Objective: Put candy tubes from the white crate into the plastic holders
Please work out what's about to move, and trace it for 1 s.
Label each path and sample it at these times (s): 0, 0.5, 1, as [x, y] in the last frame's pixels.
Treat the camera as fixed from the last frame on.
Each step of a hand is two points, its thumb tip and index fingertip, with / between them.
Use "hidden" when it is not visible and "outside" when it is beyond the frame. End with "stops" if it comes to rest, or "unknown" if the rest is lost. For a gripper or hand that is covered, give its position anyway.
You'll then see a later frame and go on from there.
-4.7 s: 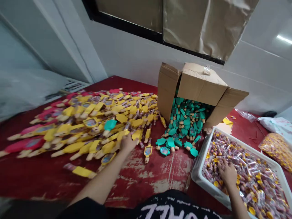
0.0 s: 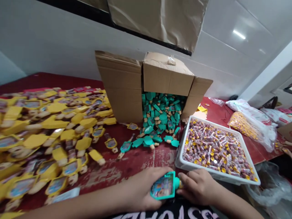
teal plastic holder: [163, 187] [175, 189] [171, 190]
candy tube with yellow cap: [181, 184] [190, 190] [189, 187]
left hand: [159, 203]/[174, 179] [160, 197]/[180, 179] [174, 195]/[171, 195]
right hand: [178, 194]/[177, 176] [183, 197]/[184, 199] [186, 200]/[184, 181]

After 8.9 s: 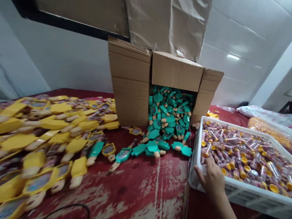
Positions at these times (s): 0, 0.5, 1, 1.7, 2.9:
teal plastic holder: [153, 147] [145, 151] [133, 178] outside outside
candy tube with yellow cap: hidden hidden [199, 180] outside outside
right hand: [197, 166]/[203, 163] [200, 151]/[203, 154] [202, 173]/[193, 173] outside outside

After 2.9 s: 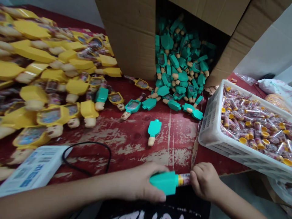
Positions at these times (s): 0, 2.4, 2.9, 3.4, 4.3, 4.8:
teal plastic holder: [163, 182] hidden hidden [51, 97] stops
teal plastic holder: [155, 128] [157, 131] [160, 146] [166, 175] outside [161, 210]
candy tube with yellow cap: hidden hidden hidden [209, 172] outside [176, 210]
left hand: [165, 195]/[167, 182] [154, 133]/[158, 125] unknown

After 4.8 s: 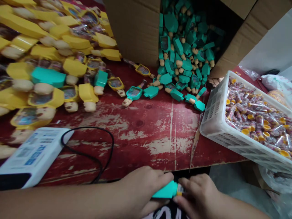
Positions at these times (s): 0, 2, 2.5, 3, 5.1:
teal plastic holder: [165, 190] [167, 154] [117, 121] [35, 67] [35, 67]
teal plastic holder: [151, 92] [151, 92] [151, 92] [148, 86] [163, 117]
candy tube with yellow cap: [181, 190] [179, 155] hidden hidden hidden
left hand: [161, 202]/[166, 192] [152, 153]/[161, 148] unknown
right hand: [177, 201]/[177, 191] [180, 161]/[180, 156] [239, 113]/[229, 108] [241, 109]/[243, 108] [167, 144]/[168, 132]

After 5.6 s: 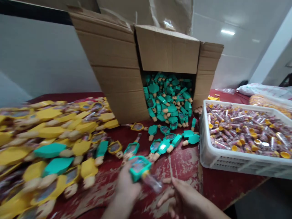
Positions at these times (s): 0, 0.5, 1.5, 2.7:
teal plastic holder: [139, 167] outside stops
teal plastic holder: [156, 146] [156, 146] [155, 191] [168, 189]
candy tube with yellow cap: hidden hidden [178, 178] [182, 187]
left hand: [138, 161]/[139, 159] [110, 138]/[117, 134] [160, 192]/[162, 184] [169, 196]/[168, 199]
right hand: [175, 177]/[165, 186] [216, 126]/[215, 127] [178, 185]/[175, 172] [182, 179]/[190, 191]

